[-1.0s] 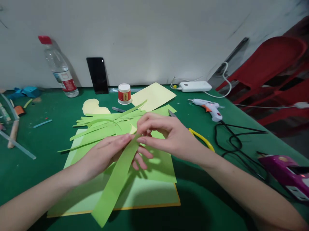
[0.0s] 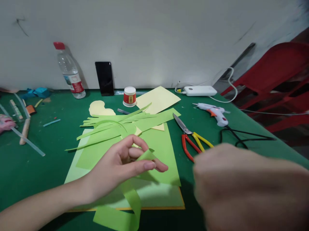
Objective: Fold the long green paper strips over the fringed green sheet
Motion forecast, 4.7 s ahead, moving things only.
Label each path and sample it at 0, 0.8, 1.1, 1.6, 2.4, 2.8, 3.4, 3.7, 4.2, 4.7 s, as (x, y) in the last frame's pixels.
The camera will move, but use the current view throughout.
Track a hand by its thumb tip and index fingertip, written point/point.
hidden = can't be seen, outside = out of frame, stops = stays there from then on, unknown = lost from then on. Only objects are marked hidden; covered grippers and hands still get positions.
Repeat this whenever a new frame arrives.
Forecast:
long green paper strip: (131, 196) (142, 197) (140, 196) (139, 195) (135, 192) (130, 182) (127, 191) (126, 189) (131, 180) (135, 174)
left hand: (156, 162)/(150, 156) (152, 163)/(150, 157) (149, 159)/(146, 162) (149, 159)/(146, 164) (148, 153)/(151, 159) (150, 152)/(152, 161) (153, 171)/(151, 183) (154, 177)/(150, 190) (152, 171)/(151, 177) (151, 165)/(147, 177)

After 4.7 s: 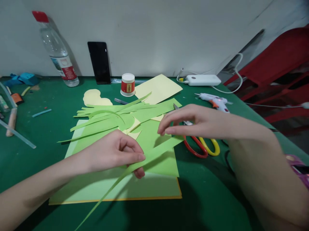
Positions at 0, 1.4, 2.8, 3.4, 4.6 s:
long green paper strip: (131, 169) (139, 141) (135, 141) (136, 140) (135, 135)
left hand: (150, 159)/(144, 172) (145, 138)/(140, 153) (146, 148)/(152, 156) (143, 146)/(148, 155) (146, 141)/(150, 148)
right hand: (163, 135)/(159, 138) (156, 134)/(149, 128) (141, 148)/(142, 141) (183, 88)/(189, 93) (179, 92)/(176, 97)

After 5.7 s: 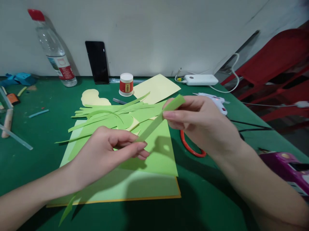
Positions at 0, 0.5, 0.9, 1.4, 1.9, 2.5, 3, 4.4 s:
long green paper strip: (135, 142) (135, 137) (154, 124) (172, 110) (188, 101) (189, 91) (170, 95) (112, 166)
left hand: (146, 147)/(151, 156) (144, 143)/(150, 150) (142, 141)/(147, 149) (141, 140)/(144, 149) (139, 140)/(142, 147) (136, 133)/(138, 141) (134, 133)/(137, 100) (132, 123)/(134, 136)
right hand: (163, 111)/(167, 114) (168, 107)/(172, 105) (196, 88)/(222, 95) (142, 143)/(141, 139) (163, 117)/(169, 114) (184, 91)/(197, 91) (184, 87)/(203, 91) (130, 146)/(126, 148)

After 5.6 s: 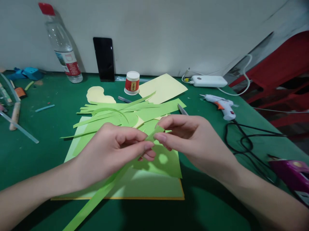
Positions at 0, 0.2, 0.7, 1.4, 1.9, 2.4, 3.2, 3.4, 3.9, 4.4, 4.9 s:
long green paper strip: (118, 176) (118, 177) (116, 174) (115, 167) (117, 166) (117, 169) (112, 164) (123, 152) (165, 115) (160, 128) (155, 130)
left hand: (155, 145)/(159, 159) (155, 146)/(162, 160) (157, 147)/(162, 156) (156, 125)/(158, 134) (158, 146)/(164, 158) (157, 146)/(162, 155) (152, 141)/(158, 150) (151, 139)/(156, 150) (152, 134)/(155, 143) (155, 144)/(164, 157) (156, 145)/(154, 148)
right hand: (149, 141)/(157, 140) (149, 140)/(156, 141) (153, 145)/(156, 145) (153, 141)/(153, 142) (168, 117)/(175, 119) (158, 141)/(161, 139) (156, 133)/(160, 130) (180, 107)/(192, 114) (164, 123)/(162, 116) (159, 136)/(161, 133) (160, 130)/(163, 128)

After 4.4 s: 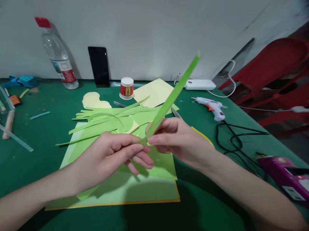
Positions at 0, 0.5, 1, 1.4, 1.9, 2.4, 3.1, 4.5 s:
long green paper strip: (150, 133) (146, 134) (137, 146) (135, 153) (125, 165) (125, 174) (122, 176) (118, 170)
left hand: (146, 148)/(154, 160) (147, 149)/(146, 151) (144, 150)/(151, 161) (147, 155)/(152, 166) (142, 150)/(150, 160) (145, 158)/(153, 172) (145, 158)/(149, 176) (144, 148)/(146, 168)
right hand: (149, 141)/(150, 138) (149, 135)/(152, 133) (141, 150)/(140, 149) (164, 120)/(181, 129) (143, 152)/(144, 149) (147, 153)/(153, 153) (140, 167)/(145, 158) (157, 145)/(153, 156)

